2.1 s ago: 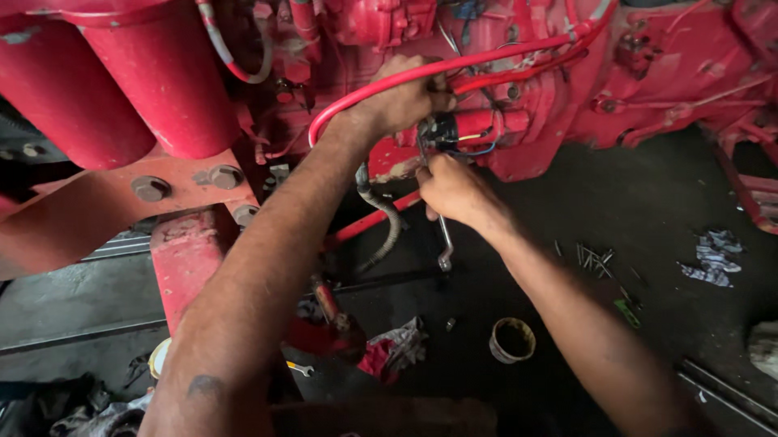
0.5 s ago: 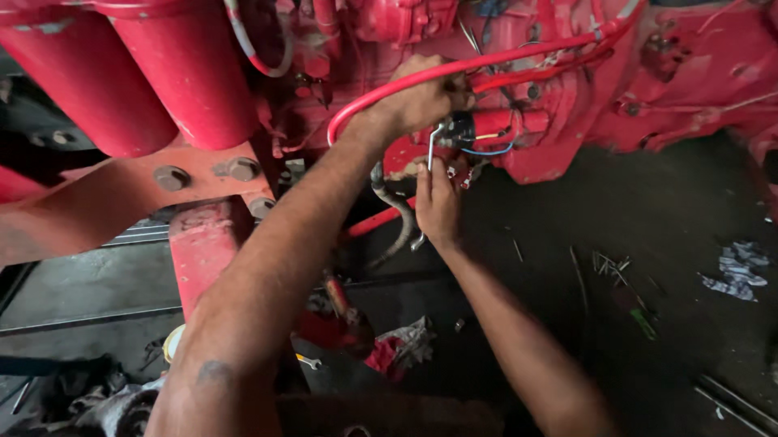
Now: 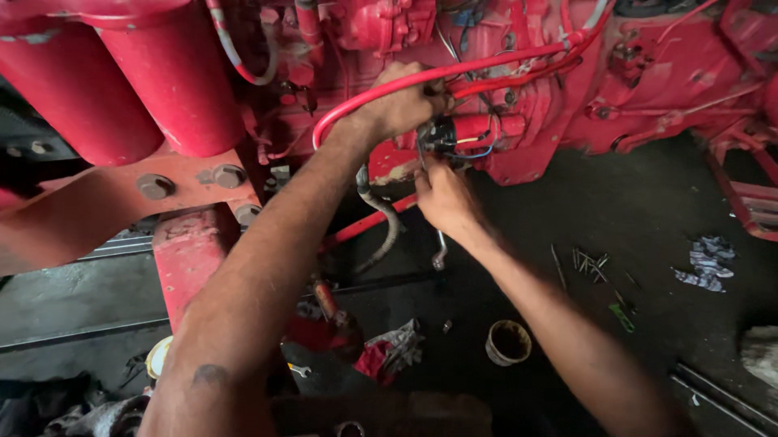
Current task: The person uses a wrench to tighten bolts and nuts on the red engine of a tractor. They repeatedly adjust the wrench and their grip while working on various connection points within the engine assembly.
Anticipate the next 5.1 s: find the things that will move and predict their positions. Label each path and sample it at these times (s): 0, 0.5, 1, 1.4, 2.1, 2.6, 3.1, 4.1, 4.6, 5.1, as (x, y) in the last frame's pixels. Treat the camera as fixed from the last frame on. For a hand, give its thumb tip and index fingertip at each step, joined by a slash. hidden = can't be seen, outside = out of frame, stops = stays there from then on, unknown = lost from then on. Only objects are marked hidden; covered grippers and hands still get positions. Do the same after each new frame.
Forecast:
left hand: (448, 104)/(442, 99) (450, 102)/(443, 94) (450, 103)/(442, 93) (450, 105)/(442, 94) (444, 107)/(438, 98) (440, 108)/(438, 102) (436, 89)/(441, 85) (441, 95)/(444, 90) stops
right hand: (415, 168)/(419, 160) (413, 169)/(416, 164) (411, 177)/(410, 164) (425, 168)/(426, 167) (408, 169)/(406, 162) (407, 172)/(403, 164) (409, 176)/(405, 167) (422, 172)/(423, 161) (422, 171)/(422, 166) (422, 167)/(427, 156)

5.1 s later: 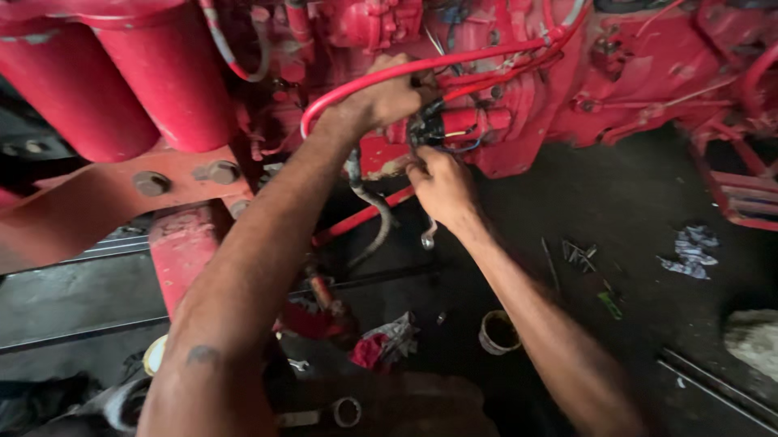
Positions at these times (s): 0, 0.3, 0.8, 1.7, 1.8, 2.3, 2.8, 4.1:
silver double-ended ring wrench: (423, 186) (428, 187) (411, 266) (193, 404) (197, 385) (203, 374) outside outside
left hand: (431, 93)/(430, 92) (438, 94)/(438, 90) (430, 101)/(432, 82) outside outside outside unknown
right hand: (412, 165)/(416, 155) (410, 169)/(414, 161) (407, 279)/(398, 256) outside/(142, 425) (161, 423)/(153, 406) (191, 396)/(167, 364) outside (512, 100)/(503, 86)

